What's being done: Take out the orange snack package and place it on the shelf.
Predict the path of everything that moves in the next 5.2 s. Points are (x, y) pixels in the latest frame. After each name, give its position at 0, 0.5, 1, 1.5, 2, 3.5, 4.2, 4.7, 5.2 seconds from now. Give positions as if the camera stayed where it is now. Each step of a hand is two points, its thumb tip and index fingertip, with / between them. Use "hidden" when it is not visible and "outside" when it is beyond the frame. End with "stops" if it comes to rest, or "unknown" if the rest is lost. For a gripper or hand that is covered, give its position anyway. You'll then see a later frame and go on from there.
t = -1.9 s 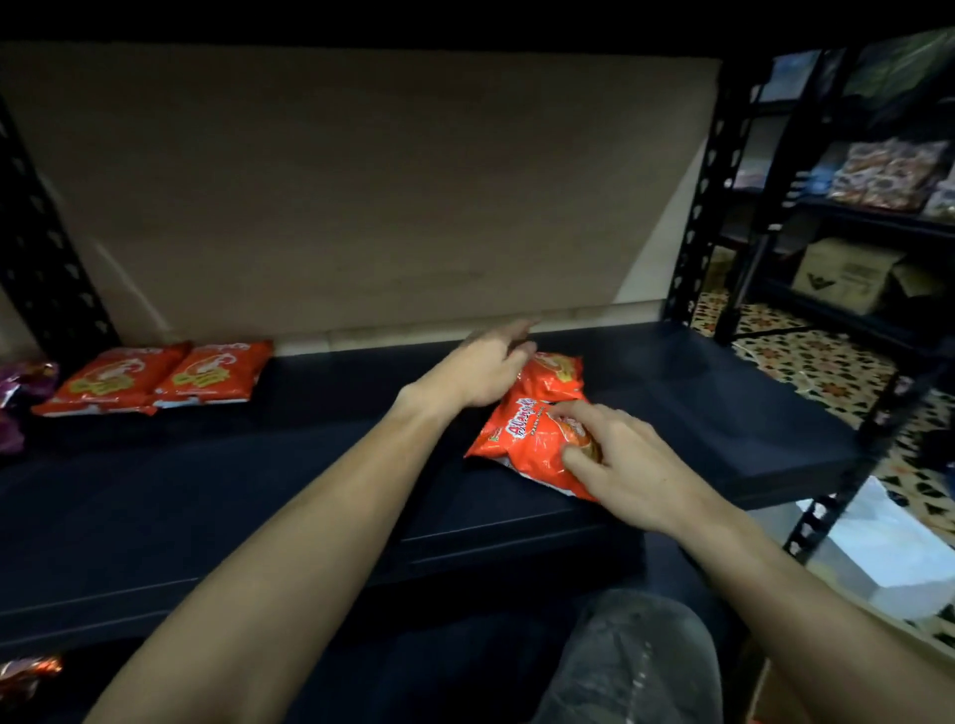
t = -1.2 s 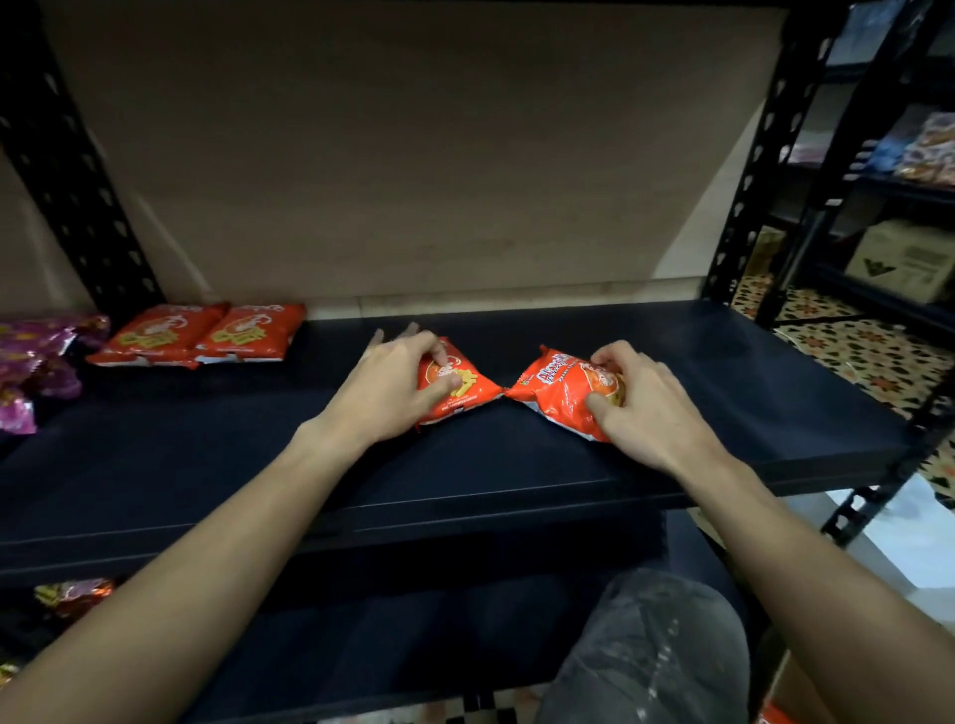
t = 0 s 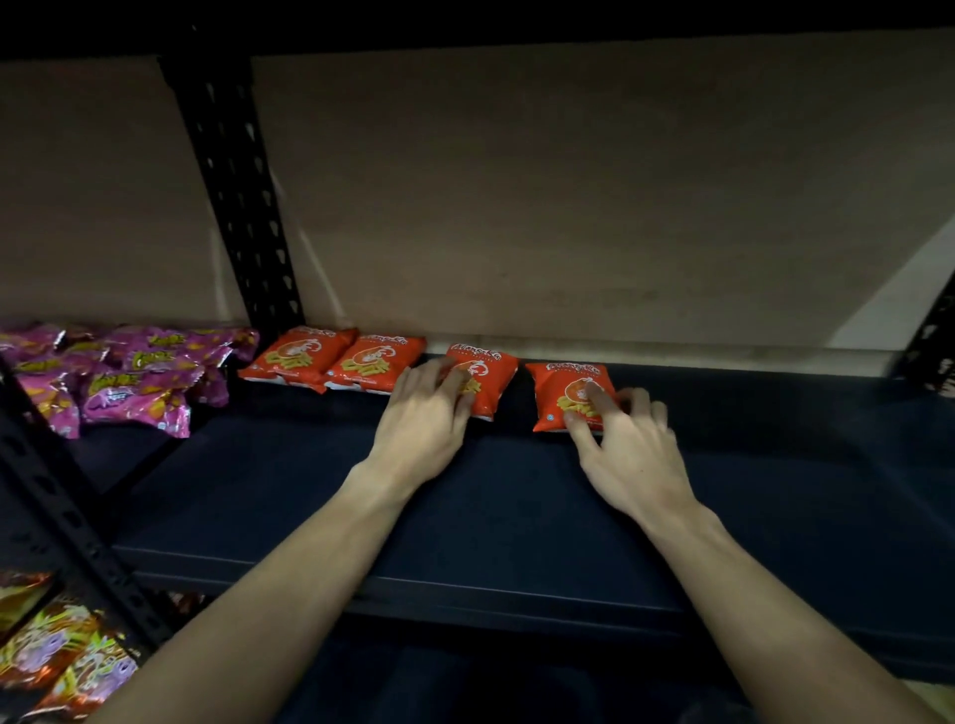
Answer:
orange snack package: (477, 379) (466, 368) (464, 364) (462, 364) (457, 363) hidden hidden hidden hidden
orange snack package: (570, 396) (551, 381) (536, 372) (534, 369) (526, 367) hidden hidden hidden hidden
left hand: (463, 398)/(457, 381) (457, 396)/(452, 368) (454, 405)/(457, 382) (452, 406)/(453, 372) (440, 410)/(444, 372) outside outside outside outside
right hand: (571, 414)/(593, 388) (547, 405)/(566, 374) (538, 393)/(549, 363) (537, 386)/(545, 357) (530, 391)/(542, 349) outside outside outside outside

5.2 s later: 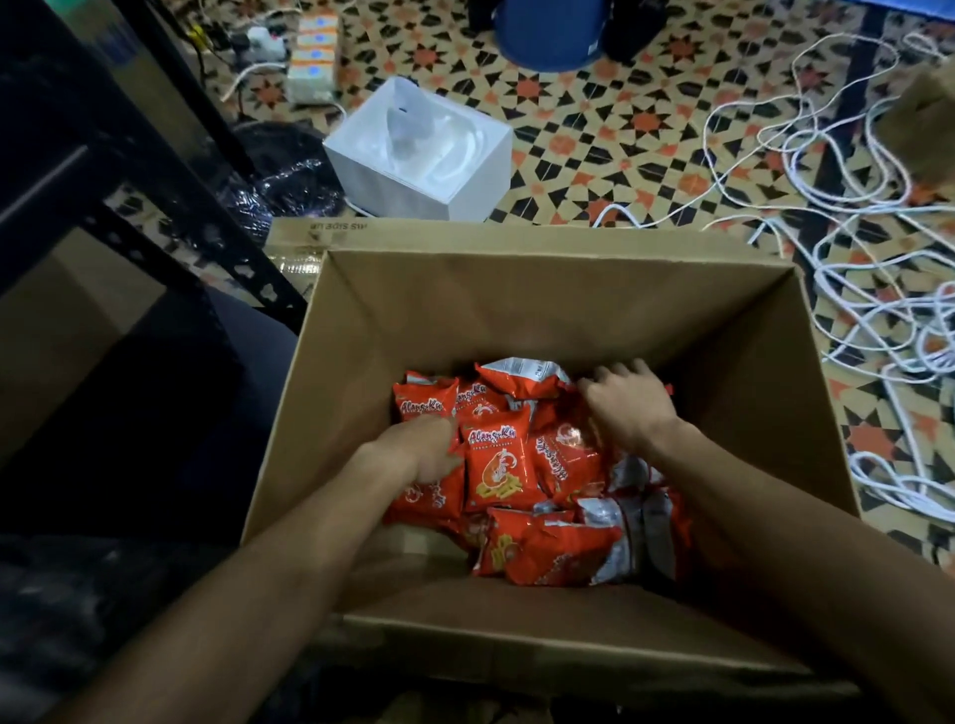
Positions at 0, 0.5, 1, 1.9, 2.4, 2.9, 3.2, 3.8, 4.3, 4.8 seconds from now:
orange snack package: hidden hidden (422, 413) (422, 455) (338, 482) hidden hidden hidden hidden hidden
orange snack package: hidden (484, 466) (500, 403) (495, 381) (315, 377) hidden hidden hidden hidden hidden
orange snack package: hidden hidden (593, 453) (573, 434) (492, 415) hidden hidden outside outside outside
left hand: (464, 450)/(456, 428) (447, 442)/(439, 429) (453, 474)/(453, 445) (421, 417)/(422, 412) (322, 433)/(302, 422) unknown
right hand: (592, 405)/(587, 390) (496, 419)/(509, 412) (525, 386)/(550, 380) (522, 366)/(537, 361) (403, 311)/(423, 303) unknown

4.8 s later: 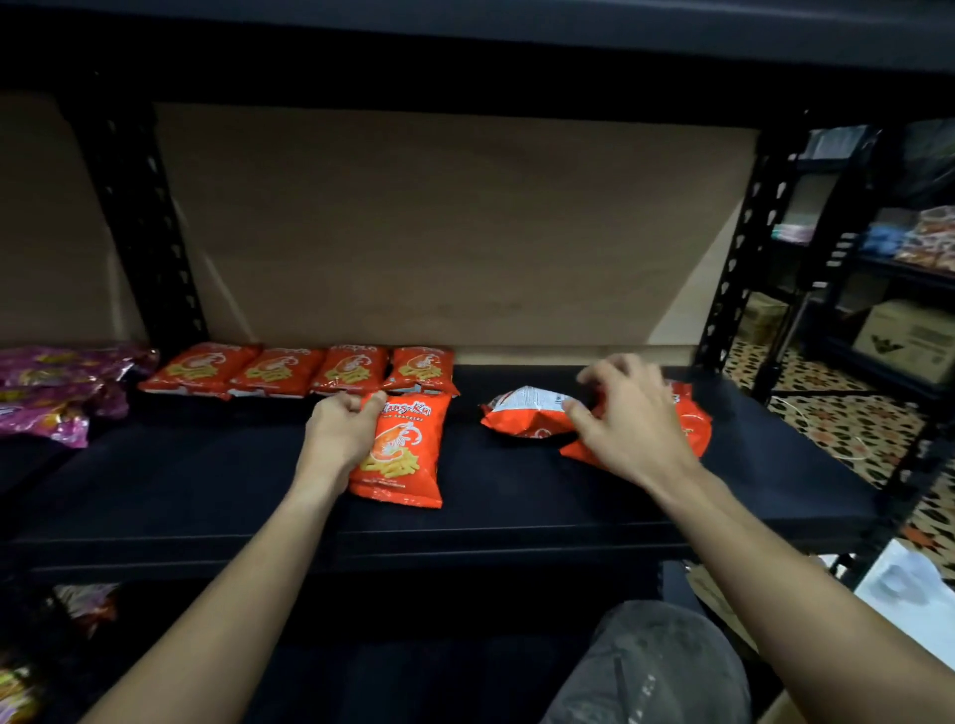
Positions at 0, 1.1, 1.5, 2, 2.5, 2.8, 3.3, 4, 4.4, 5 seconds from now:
orange snack package: (401, 448) (393, 453) (394, 453) (400, 453) (401, 456) (399, 455) (400, 453) (403, 453) (408, 452) (526, 465)
orange snack package: (530, 412) (530, 412) (473, 389) (493, 389) (480, 372) (473, 367) (477, 368) (481, 371) stops
left hand: (382, 387)/(377, 417) (359, 390)/(363, 409) (367, 395)/(367, 410) (379, 401)/(371, 413) (374, 399)/(370, 415) (374, 396)/(373, 418) (375, 396)/(374, 416) (368, 394)/(368, 411) (395, 436)/(396, 422) (535, 476)/(531, 457)
right hand: (564, 400)/(579, 375) (543, 364)/(539, 342) (511, 410)/(512, 387) (502, 399)/(529, 401) (494, 398)/(501, 387) (488, 392)/(485, 377) (489, 403)/(485, 357) (495, 398)/(497, 364) (579, 419)/(579, 411) (619, 409)/(631, 396)

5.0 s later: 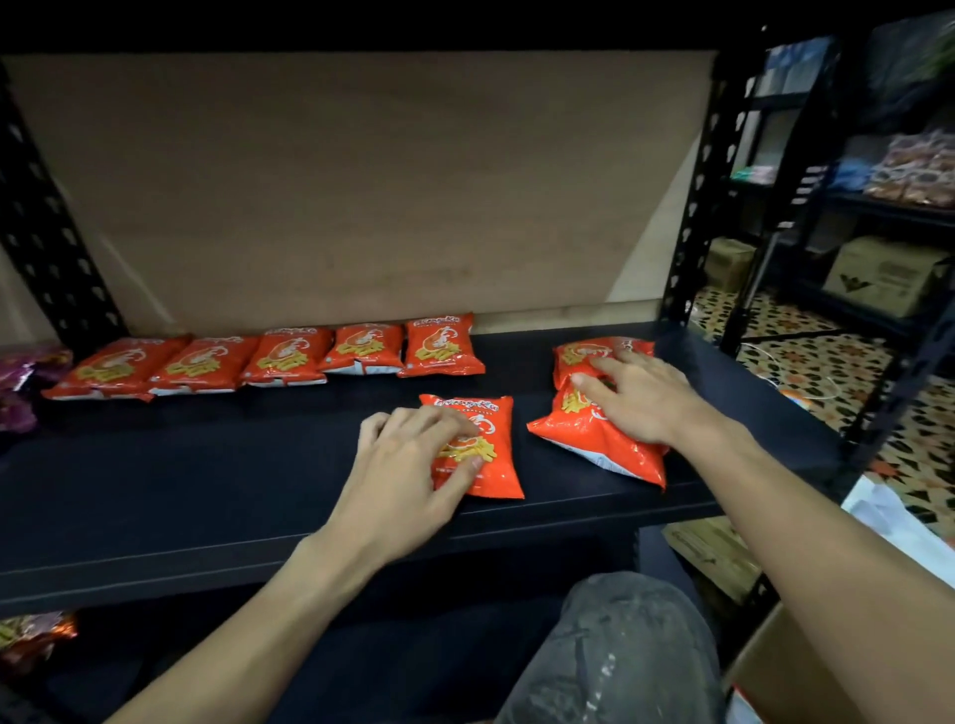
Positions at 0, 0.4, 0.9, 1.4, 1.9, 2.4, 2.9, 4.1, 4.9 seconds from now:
orange snack package: (472, 445) (553, 415) (552, 356) (537, 346) (520, 335) (518, 334) (519, 335) (510, 333) (510, 333)
orange snack package: (597, 358) (597, 358) (597, 358) (633, 335) (610, 334) (590, 333) (570, 333) stops
orange snack package: (600, 434) (600, 434) (600, 434) (600, 434) (600, 434) (600, 434) (600, 434) (690, 398) (694, 352)
left hand: (480, 456)/(479, 436) (566, 420)/(558, 399) (554, 363)/(552, 338) (549, 362)/(541, 343) (539, 344)/(527, 329) (539, 346)/(524, 326) (537, 346)/(522, 321) (575, 363)/(567, 344) (595, 330)/(578, 313)
right hand: (576, 374)/(591, 359) (640, 367)/(657, 360) (648, 358)/(666, 353) (623, 331)/(650, 321) (607, 336)/(616, 343) (593, 344)/(588, 338) (573, 336)/(569, 322) (663, 366)/(673, 373) (711, 337)/(710, 334)

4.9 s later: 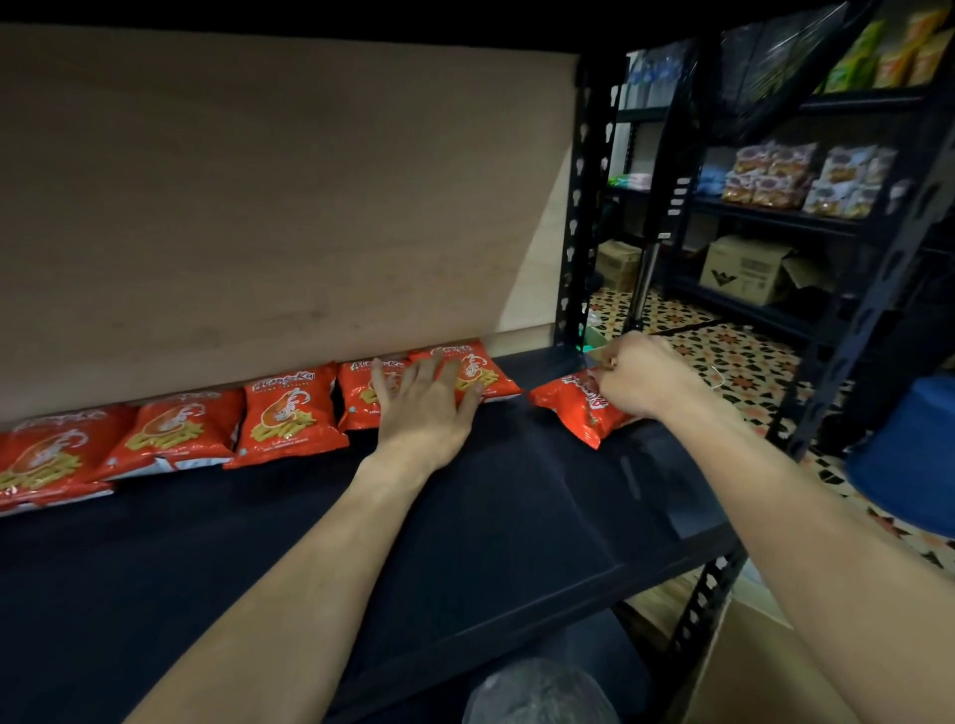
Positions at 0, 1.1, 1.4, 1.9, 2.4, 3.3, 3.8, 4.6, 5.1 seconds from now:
orange snack package: (585, 403) (536, 361) (530, 360) (526, 357) (534, 357) (527, 350) stops
left hand: (475, 378)/(457, 354) (478, 384)/(463, 366) (477, 385)/(462, 366) (475, 383)/(461, 368) (479, 384)/(466, 360) outside outside outside outside
right hand: (603, 373)/(602, 367) (564, 369)/(557, 357) (554, 365)/(551, 355) (548, 361)/(554, 351) (559, 367)/(572, 365) outside outside outside outside

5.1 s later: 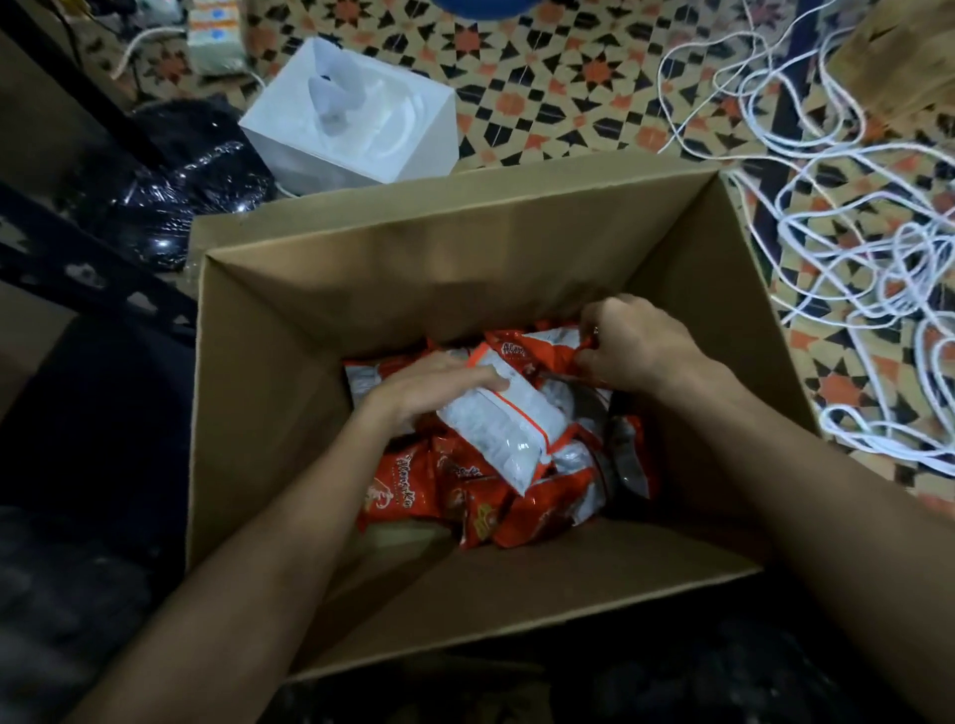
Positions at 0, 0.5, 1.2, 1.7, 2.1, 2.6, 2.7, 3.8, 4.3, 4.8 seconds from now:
orange snack package: (503, 418) (553, 528) (427, 421) (338, 473) hidden hidden hidden hidden hidden hidden
orange snack package: (424, 383) (424, 383) (445, 370) (349, 361) hidden hidden hidden hidden hidden hidden
orange snack package: hidden hidden (601, 425) (549, 437) (213, 450) hidden hidden hidden outside outside
orange snack package: hidden hidden hidden (500, 361) outside hidden hidden hidden hidden hidden
left hand: (508, 382)/(485, 402) (557, 482)/(531, 488) (421, 397)/(419, 403) (303, 438)/(333, 442) unknown
right hand: (571, 352)/(581, 333) (596, 339)/(596, 329) (543, 410)/(534, 395) (502, 352)/(493, 320) outside unknown

